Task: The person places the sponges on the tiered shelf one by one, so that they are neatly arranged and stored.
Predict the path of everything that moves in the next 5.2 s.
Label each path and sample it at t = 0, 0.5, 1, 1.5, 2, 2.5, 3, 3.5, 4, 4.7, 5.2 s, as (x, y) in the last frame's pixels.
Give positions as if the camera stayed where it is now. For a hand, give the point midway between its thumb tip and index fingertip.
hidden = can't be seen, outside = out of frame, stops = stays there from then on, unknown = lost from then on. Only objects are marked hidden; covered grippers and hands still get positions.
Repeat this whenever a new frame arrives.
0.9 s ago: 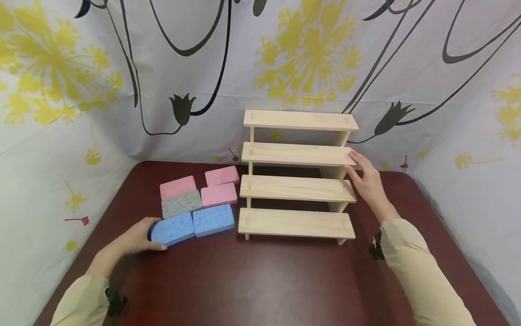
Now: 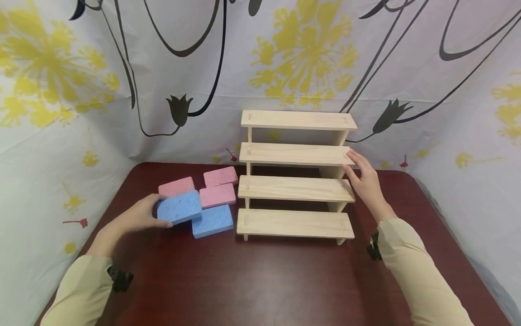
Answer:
blue sponge: (179, 207) (194, 178) (212, 156) (247, 136) (283, 122) (312, 110) (318, 115) stops
left hand: (174, 212) (188, 183) (205, 160) (240, 139) (277, 122) (306, 107) (316, 115) (306, 119) (270, 128) (206, 160) (183, 197)

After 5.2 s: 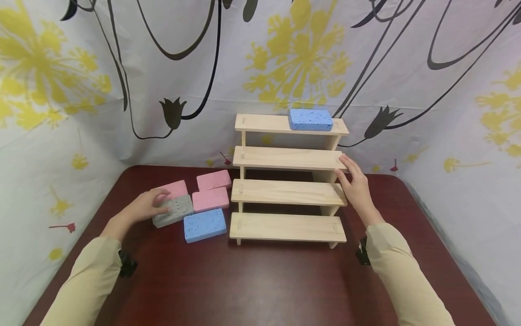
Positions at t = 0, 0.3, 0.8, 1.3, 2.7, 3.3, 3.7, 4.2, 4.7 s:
gray sponge: (173, 211) (173, 210) (175, 211) (172, 214) (186, 169) (210, 142) (233, 121) (260, 114) (272, 116)
left hand: (175, 201) (170, 213) (168, 215) (166, 217) (180, 173) (201, 144) (224, 124) (252, 113) (265, 114)

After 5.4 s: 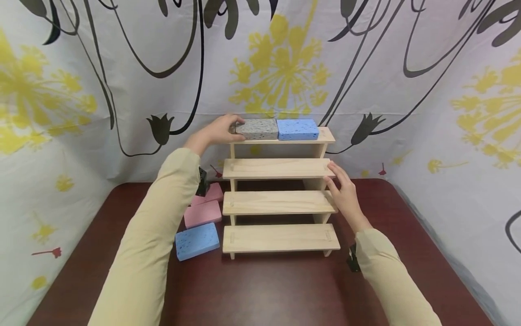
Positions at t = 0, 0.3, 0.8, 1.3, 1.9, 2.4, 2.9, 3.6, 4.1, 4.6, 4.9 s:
pink sponge: (162, 213) (162, 213) (162, 213) (162, 213) (159, 209) (156, 210) (152, 204) (171, 188) (198, 181) (233, 174) (257, 170)
left hand: (249, 130) (248, 130) (232, 129) (192, 154) (156, 210) (151, 216) (149, 209) (167, 194) (192, 186) (227, 176) (251, 171)

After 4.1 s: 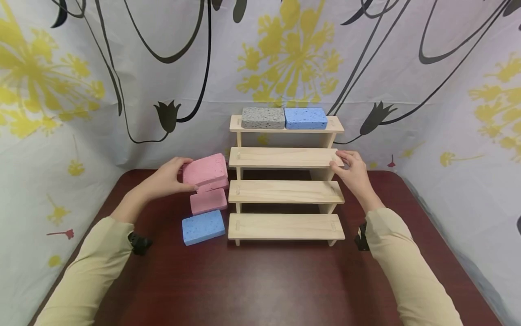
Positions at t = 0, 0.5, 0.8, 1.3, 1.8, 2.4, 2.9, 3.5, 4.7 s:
pink sponge: (205, 169) (240, 163) (264, 159) (286, 152) (302, 150) (307, 152) stops
left hand: (199, 175) (234, 165) (258, 160) (280, 153) (297, 149) (301, 150) (271, 155) (213, 193) (197, 228)

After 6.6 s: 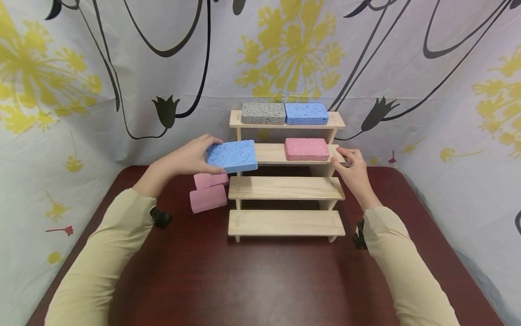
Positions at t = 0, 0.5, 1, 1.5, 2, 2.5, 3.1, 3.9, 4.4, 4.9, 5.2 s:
blue sponge: (232, 157) (253, 144) (263, 146) stops
pink sponge: (208, 198) (208, 198) (208, 198) (208, 198) (208, 198) (208, 198) (209, 198) (206, 197) (200, 191) (203, 186) (215, 182)
left hand: (227, 158) (249, 143) (258, 145) (261, 146) (255, 146) (222, 163) (207, 193) (203, 198) (196, 193) (200, 188) (212, 185)

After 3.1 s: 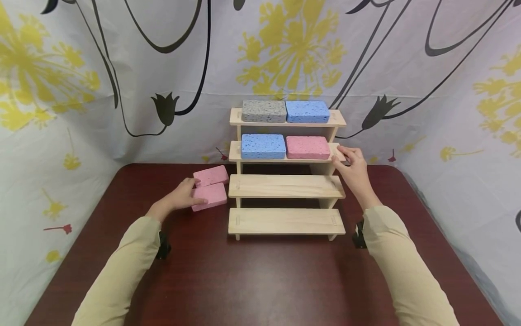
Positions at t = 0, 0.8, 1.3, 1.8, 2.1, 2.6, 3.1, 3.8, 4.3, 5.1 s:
pink sponge: (209, 197) (206, 195) (200, 189) (203, 184) (216, 181) (243, 182) (279, 184) (309, 181) stops
left hand: (207, 191) (202, 196) (196, 191) (200, 186) (212, 184) (239, 182) (275, 182) (303, 180) (307, 181) (277, 177)

